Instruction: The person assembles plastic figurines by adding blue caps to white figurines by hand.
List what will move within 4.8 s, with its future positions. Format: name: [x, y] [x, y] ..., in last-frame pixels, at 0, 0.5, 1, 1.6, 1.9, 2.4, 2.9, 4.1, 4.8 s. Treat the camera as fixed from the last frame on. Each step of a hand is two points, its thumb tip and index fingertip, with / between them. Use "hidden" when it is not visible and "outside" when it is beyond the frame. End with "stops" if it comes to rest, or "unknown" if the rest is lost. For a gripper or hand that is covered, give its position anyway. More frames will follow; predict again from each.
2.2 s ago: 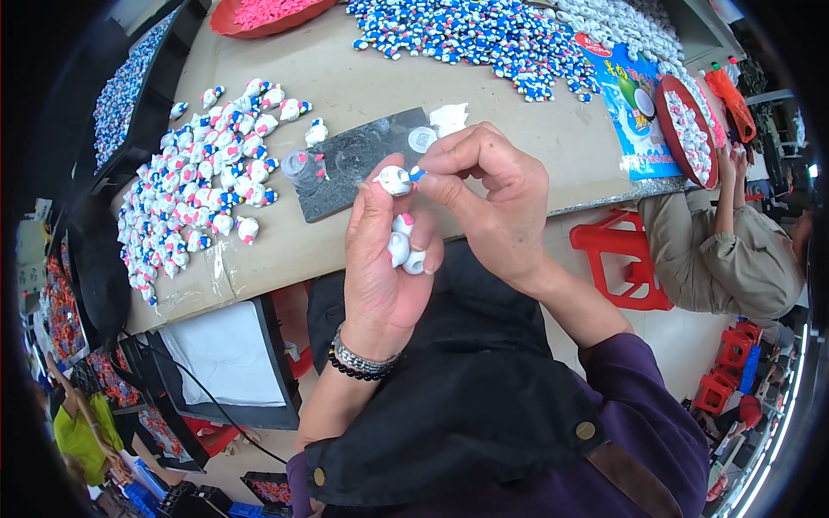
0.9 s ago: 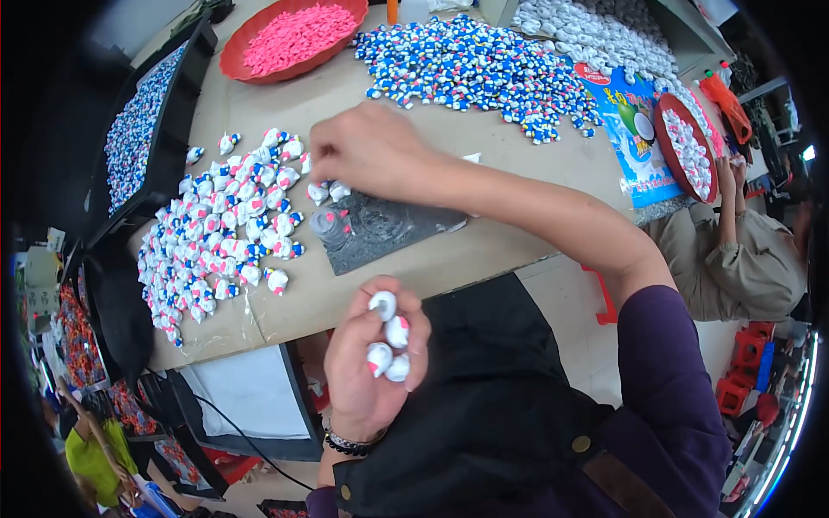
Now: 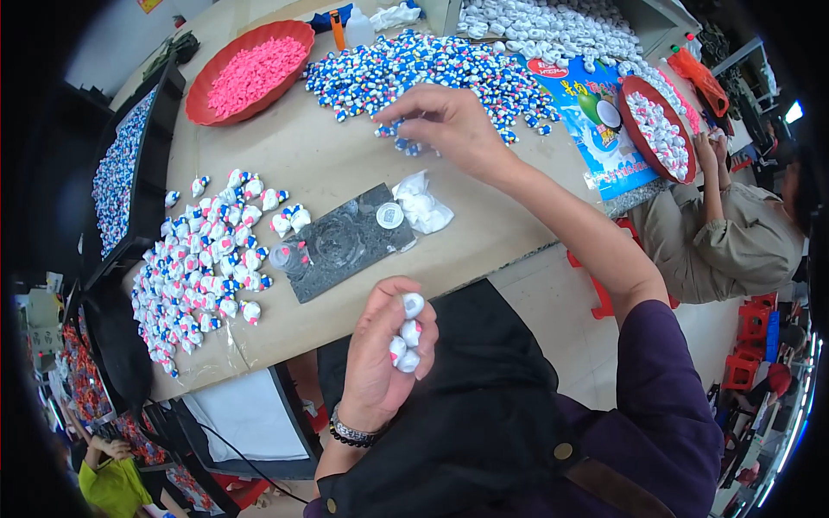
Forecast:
white figurine with pink bow: [412, 306] [371, 277] [369, 283] [364, 295] [363, 301] [366, 293] [370, 268] hidden hidden
white figurine with pink bow: [398, 350] [370, 336] [367, 337] [362, 354] [366, 351] hidden hidden hidden [344, 340]
white figurine with pink bow: [411, 333] [383, 317] [381, 318] [371, 337] [371, 335] [373, 328] [381, 307] hidden [354, 325]
white figurine with pink bow: [408, 361] [385, 347] [381, 347] [372, 359] [375, 359] [377, 350] [388, 330] hidden [354, 352]
small blue cap piece: [392, 128] [409, 173] [418, 190] [406, 194] [395, 206] [386, 223] [377, 243] hidden hidden
small blue cap piece: hidden hidden hidden hidden hidden hidden hidden [409, 156] [411, 208]
left hand: [399, 297]/[423, 281] [350, 283]/[384, 256] [341, 283]/[382, 264] [346, 299]/[366, 273] [348, 303]/[381, 281] [345, 296]/[373, 274] [352, 273]/[373, 257] [237, 222]/[231, 228] [338, 288]/[357, 275]
right hand: [407, 134]/[386, 125] [414, 172]/[401, 168] [418, 169]/[411, 180] [416, 187]/[405, 186] [405, 199]/[397, 191] [405, 201]/[398, 198] [385, 233]/[383, 228] [421, 147]/[406, 142] [414, 211]/[407, 200]

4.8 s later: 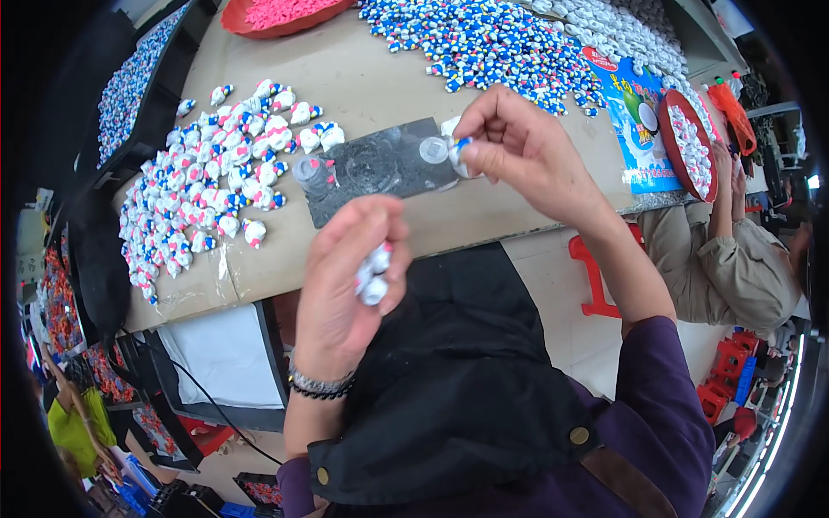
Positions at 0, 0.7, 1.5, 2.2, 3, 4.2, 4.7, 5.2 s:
white figurine with pink bow: [364, 275] [379, 248] [396, 219] [424, 211] [417, 197] [236, 112] hidden hidden
white figurine with pink bow: [378, 259] [423, 257] [390, 272] [413, 262] [422, 255] hidden [408, 241] [404, 241]
white figurine with pink bow: [373, 290] [420, 283] [390, 298] [417, 289] [426, 276] hidden [409, 261] [406, 270]
small blue cap piece: [462, 145] [434, 221] hidden [460, 132] [436, 190] hidden hidden hidden
small blue cap piece: hidden hidden hidden hidden hidden [447, 94] [441, 170] [434, 160]
left hand: [369, 212]/[390, 205] [419, 202]/[440, 223] [362, 218]/[410, 204] [403, 200]/[446, 204] [416, 204]/[417, 181] [249, 101]/[239, 83] [407, 165]/[436, 182] [402, 190]/[416, 199]
right hand: [466, 148]/[460, 135] [450, 223]/[439, 206] [449, 143]/[447, 137] [465, 129]/[461, 124] [446, 188]/[450, 193] [461, 100]/[448, 87] [445, 177]/[435, 153] [447, 162]/[448, 153]

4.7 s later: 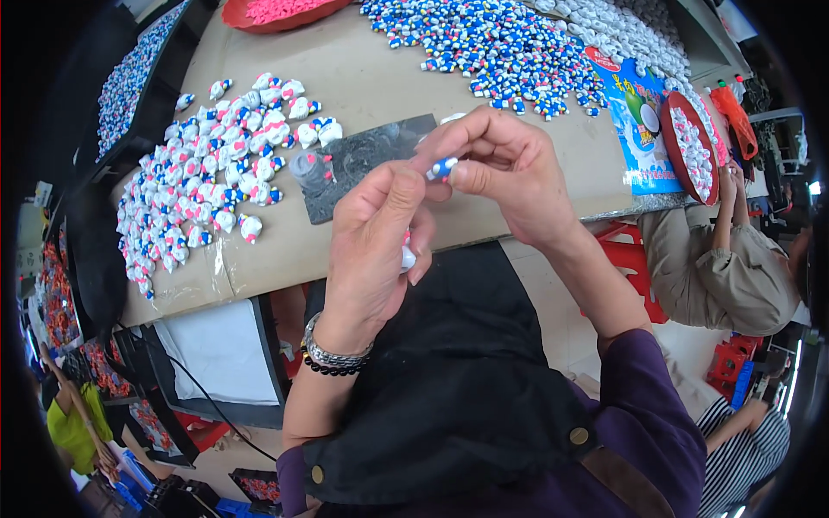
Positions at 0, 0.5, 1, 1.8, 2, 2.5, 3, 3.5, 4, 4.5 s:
white figurine with pink bow: [407, 238] [403, 239] [390, 225] [411, 210] [412, 202] [408, 201] [412, 210] hidden hidden hidden
white figurine with pink bow: [407, 259] [404, 268] [387, 282] [408, 280] [414, 269] [417, 267] [409, 265] [400, 264] [390, 262] [413, 272]
small blue cap piece: [442, 168] [435, 158] [442, 149] [451, 136] [457, 148] [428, 195] [426, 207] hidden hidden hidden
left hand: [408, 162]/[436, 180] [401, 187]/[416, 196] [373, 221]/[403, 204] [388, 200]/[431, 196] [397, 193]/[432, 185] [399, 201]/[416, 185] [411, 215]/[410, 196] [241, 89]/[231, 84] [404, 180]/[423, 178] [400, 191]/[428, 210]
right hand: [445, 175]/[435, 151] [447, 160]/[449, 151] [456, 144]/[450, 143] [464, 136]/[461, 130] [466, 150]/[464, 137] [438, 194]/[439, 189] [437, 207]/[435, 199] [505, 115]/[500, 106] [451, 190]/[445, 177] [458, 192]/[455, 183]

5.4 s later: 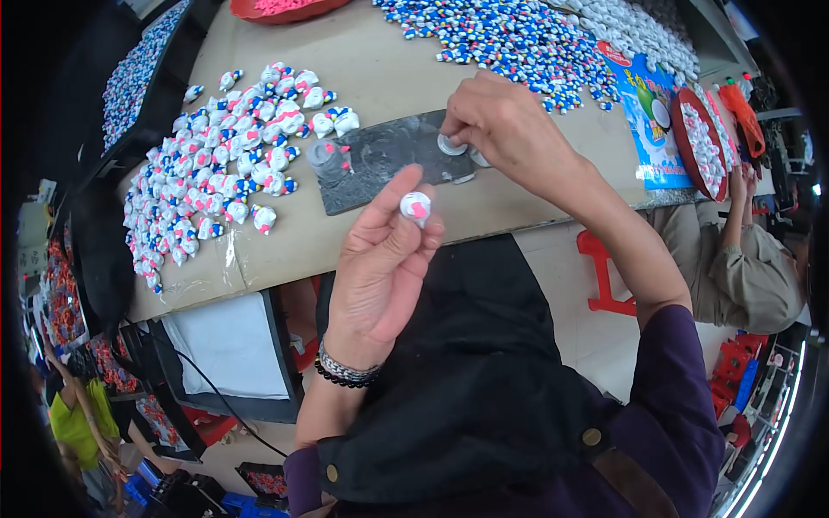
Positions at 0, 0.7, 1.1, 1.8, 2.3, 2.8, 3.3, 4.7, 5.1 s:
white figurine with pink bow: [414, 207] [423, 199] [434, 201] [408, 143] [423, 58] stops
small blue cap piece: hidden [453, 180] [446, 199] [472, 116] hidden hidden hidden hidden hidden
gray tray with white liner: [228, 352] [228, 352] [228, 352] [228, 352] [228, 352] [228, 352] [190, 449] [217, 473] [203, 445]
pile of assembled white figurines: [210, 168] [210, 168] [210, 168] [210, 168] [210, 168] [210, 168] [210, 168] [210, 168] [204, 186]
left hand: [406, 214]/[412, 170] [409, 207]/[415, 171] [421, 207]/[419, 177] [435, 137]/[415, 93] [341, 316]/[335, 330] [237, 394]/[229, 411] [247, 388]/[239, 384] [270, 416]/[263, 406] [264, 424]/[265, 419]
right hand: [462, 131]/[463, 124] [464, 181]/[466, 169] [458, 199]/[460, 190] [480, 119]/[490, 118] [438, 42]/[437, 40] [442, 37]/[448, 42] [462, 25]/[451, 16] [179, 210]/[162, 188] [163, 146]/[155, 149]

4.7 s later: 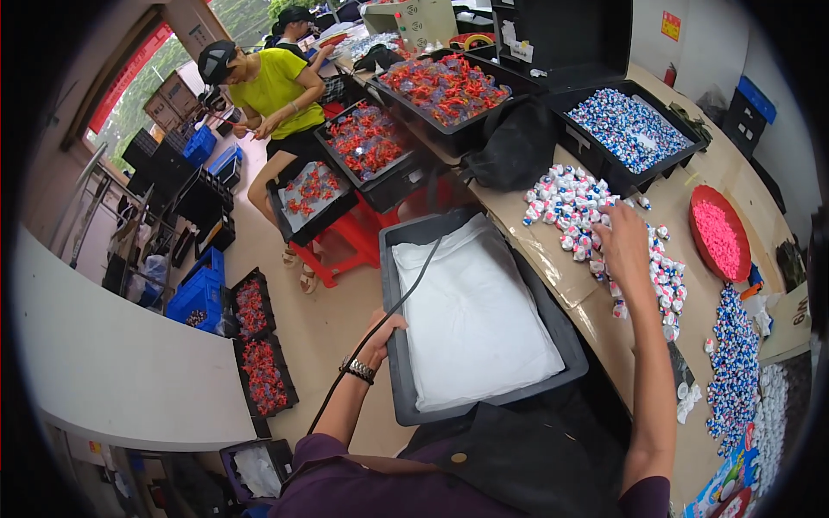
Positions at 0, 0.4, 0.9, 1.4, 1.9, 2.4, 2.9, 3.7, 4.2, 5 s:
pile of assembled white figurines: [602, 240] [591, 232] [605, 245] [620, 254] [626, 258] [622, 262] [620, 260] [629, 267] [626, 268] [486, 298]
right hand: [597, 231]/[606, 213] [618, 194]/[610, 185] [542, 169]/[559, 162] [513, 214]/[519, 203] [505, 239]/[505, 229] [562, 206]/[566, 203] [545, 206]/[547, 192] [642, 200]/[651, 200] [580, 216]/[589, 212] [536, 221]/[546, 212]

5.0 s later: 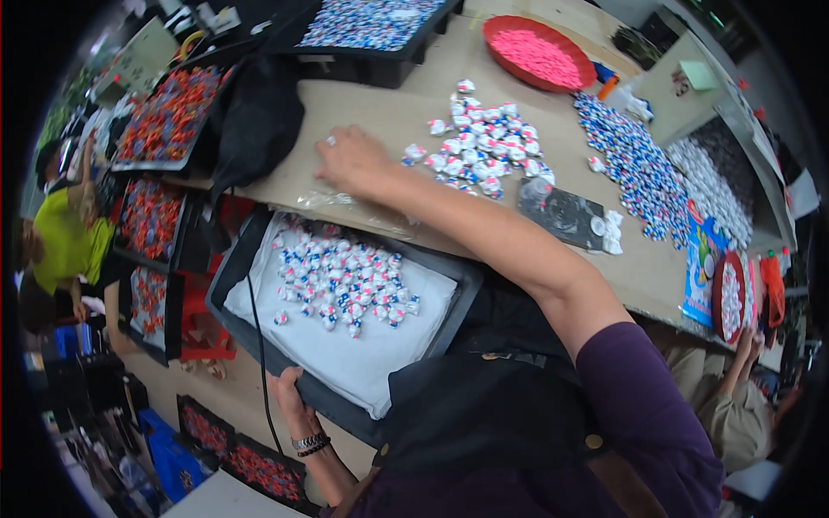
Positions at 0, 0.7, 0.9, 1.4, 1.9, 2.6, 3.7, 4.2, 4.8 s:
gray tray with white liner: [343, 317] [340, 320] [341, 318] [347, 312] [345, 311] [346, 308] [322, 315] [297, 296] [294, 291]
pile of assembled white figurines: [339, 275] [337, 278] [340, 279] [341, 276] [346, 279] [344, 280] [323, 288] [298, 274] [292, 272]
left hand: [297, 370]/[285, 343] [294, 369]/[288, 348] [295, 368]/[289, 349] [301, 370]/[289, 345] [301, 371]/[285, 343] [303, 373]/[286, 346] [294, 370]/[293, 355] [273, 343]/[269, 341] [272, 339]/[261, 341]
right hand: [317, 179]/[322, 161] [495, 121]/[517, 108] [469, 121]/[499, 103] [360, 201]/[391, 161] [427, 78]/[442, 68] [316, 152]/[309, 135] [415, 283]/[408, 261] [628, 178]/[623, 169] [601, 165]/[590, 150]

